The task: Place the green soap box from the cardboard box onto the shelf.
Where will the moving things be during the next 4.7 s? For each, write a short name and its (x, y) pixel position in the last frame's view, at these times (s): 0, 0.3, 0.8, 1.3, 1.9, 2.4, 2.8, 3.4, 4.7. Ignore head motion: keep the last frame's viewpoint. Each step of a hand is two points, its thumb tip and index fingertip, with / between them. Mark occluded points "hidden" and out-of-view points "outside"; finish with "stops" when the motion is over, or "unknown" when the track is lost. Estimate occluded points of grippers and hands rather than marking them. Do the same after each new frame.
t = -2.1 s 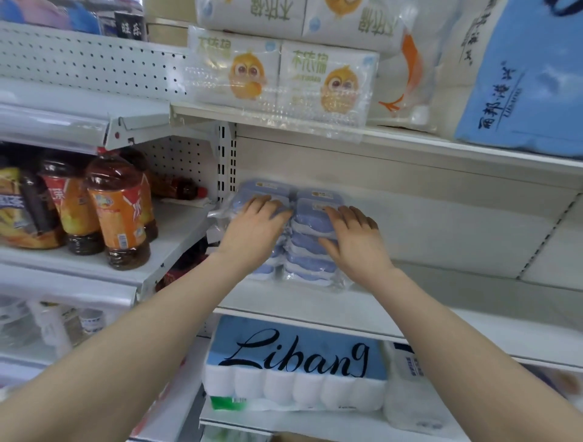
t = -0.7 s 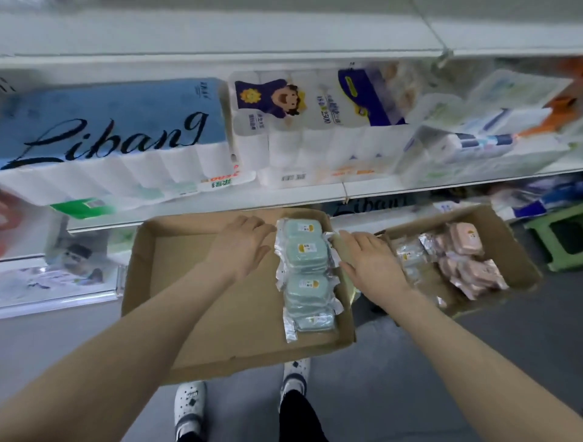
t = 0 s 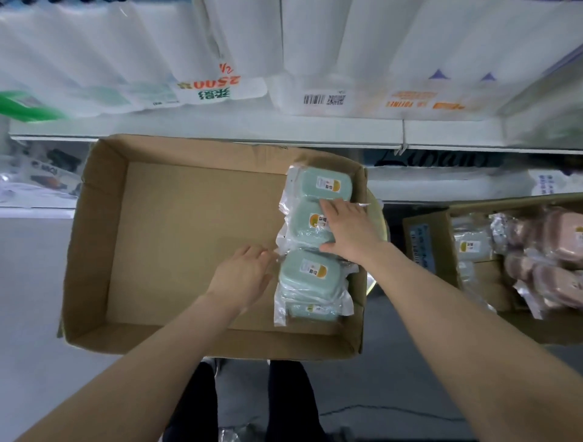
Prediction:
green soap box: (316, 223) (350, 229) (355, 235) (359, 217) (372, 207) (359, 211) (346, 181) hidden outside
green soap box: hidden (314, 227) (314, 227) (314, 232) (320, 221) (292, 217) (227, 199) hidden hidden
green soap box: (311, 274) (316, 276) (299, 283) (302, 287) stops
left hand: (269, 274)/(276, 253) (305, 283)/(313, 247) (303, 310)/(303, 258) (283, 249)/(334, 229) (337, 229)/(318, 194) (299, 241)/(275, 201) (231, 238)/(199, 172) unknown
right hand: (317, 246)/(321, 198) (343, 249)/(365, 207) (349, 257)/(369, 212) (349, 239)/(380, 197) (360, 226)/(395, 189) (349, 233)/(383, 190) (336, 217)/(375, 145) unknown

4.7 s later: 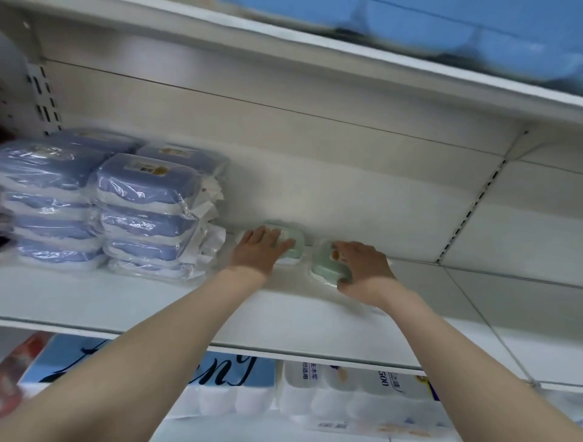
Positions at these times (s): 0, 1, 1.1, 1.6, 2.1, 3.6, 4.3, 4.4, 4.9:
green soap box: (333, 261) (321, 244) (331, 254) stops
green soap box: (281, 242) (268, 237) (269, 243) stops
left hand: (268, 253)/(293, 234) (264, 269)/(282, 243) (276, 270)/(289, 243) (303, 349)/(315, 317) outside outside outside outside outside
right hand: (341, 280)/(333, 248) (323, 266)/(326, 246) (328, 274)/(330, 250) (373, 353)/(372, 313) outside outside outside outside outside

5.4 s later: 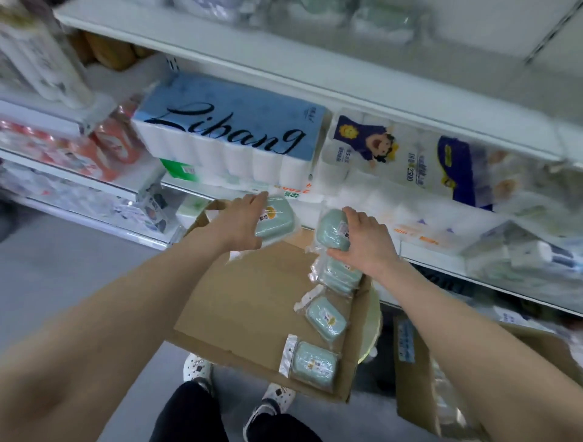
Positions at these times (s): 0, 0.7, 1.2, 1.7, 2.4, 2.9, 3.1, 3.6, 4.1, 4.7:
green soap box: (271, 218) (284, 5) (301, 8) outside outside outside outside outside stops
green soap box: (336, 230) outside outside outside outside outside outside outside stops
left hand: (260, 243)/(265, 190) (283, 60)/outside (296, 47)/outside (323, 5)/outside outside outside outside (356, 1)/outside (372, 50)/(382, 21) (323, 246)/(332, 231)
right hand: (327, 250)/(346, 212) (375, 22)/outside outside outside (395, 1)/outside (405, 18)/outside (405, 20)/outside (411, 20)/outside (421, 81)/(445, 29) (377, 274)/(385, 246)

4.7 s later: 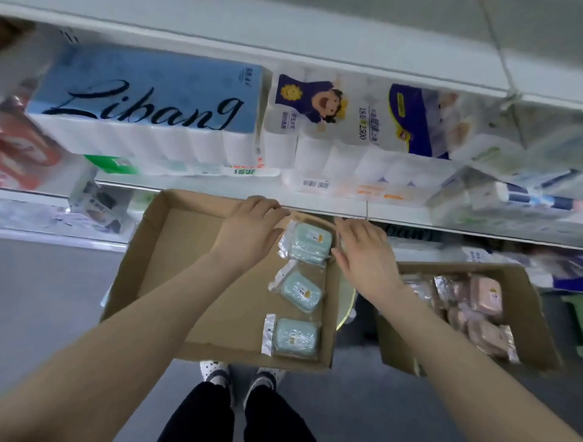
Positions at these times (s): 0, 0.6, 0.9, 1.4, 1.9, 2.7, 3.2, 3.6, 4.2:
green soap box: (296, 338) (296, 338) (298, 337) (256, 322) (220, 296) (226, 283) (256, 246) (316, 141) outside
green soap box: (301, 291) (301, 291) (296, 284) (281, 279) (257, 271) (273, 282) (330, 256) (418, 142) outside
left hand: (275, 230)/(282, 214) (260, 322)/(266, 305) (283, 362)/(294, 327) (238, 338)/(255, 310) (211, 317)/(222, 278) (225, 303)/(218, 271) (250, 272)/(253, 220) (308, 183)/(309, 105) (324, 13)/outside
right hand: (337, 249)/(341, 219) (310, 309)/(312, 284) (300, 306)/(307, 276) (278, 296)/(298, 271) (281, 285)/(262, 260) (274, 299)/(294, 275) (324, 274)/(362, 235) (399, 176)/(455, 107) outside

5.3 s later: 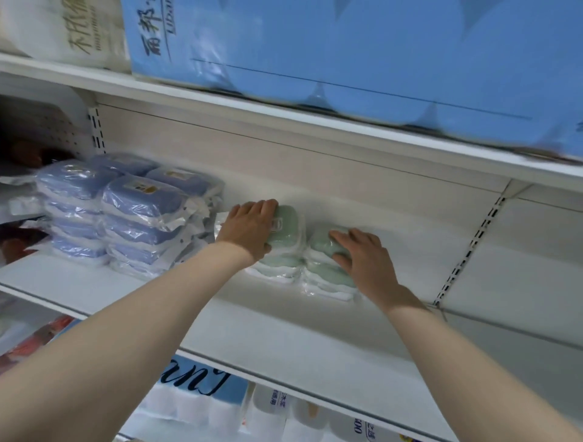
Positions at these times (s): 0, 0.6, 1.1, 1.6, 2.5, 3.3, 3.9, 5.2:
left hand: (268, 245)/(273, 207) (283, 241)/(294, 222) (259, 260)/(291, 227) (272, 280)/(286, 251) outside outside outside outside
right hand: (335, 258)/(334, 238) (330, 285)/(339, 237) (333, 282)/(340, 238) (331, 286)/(339, 248) outside outside outside outside

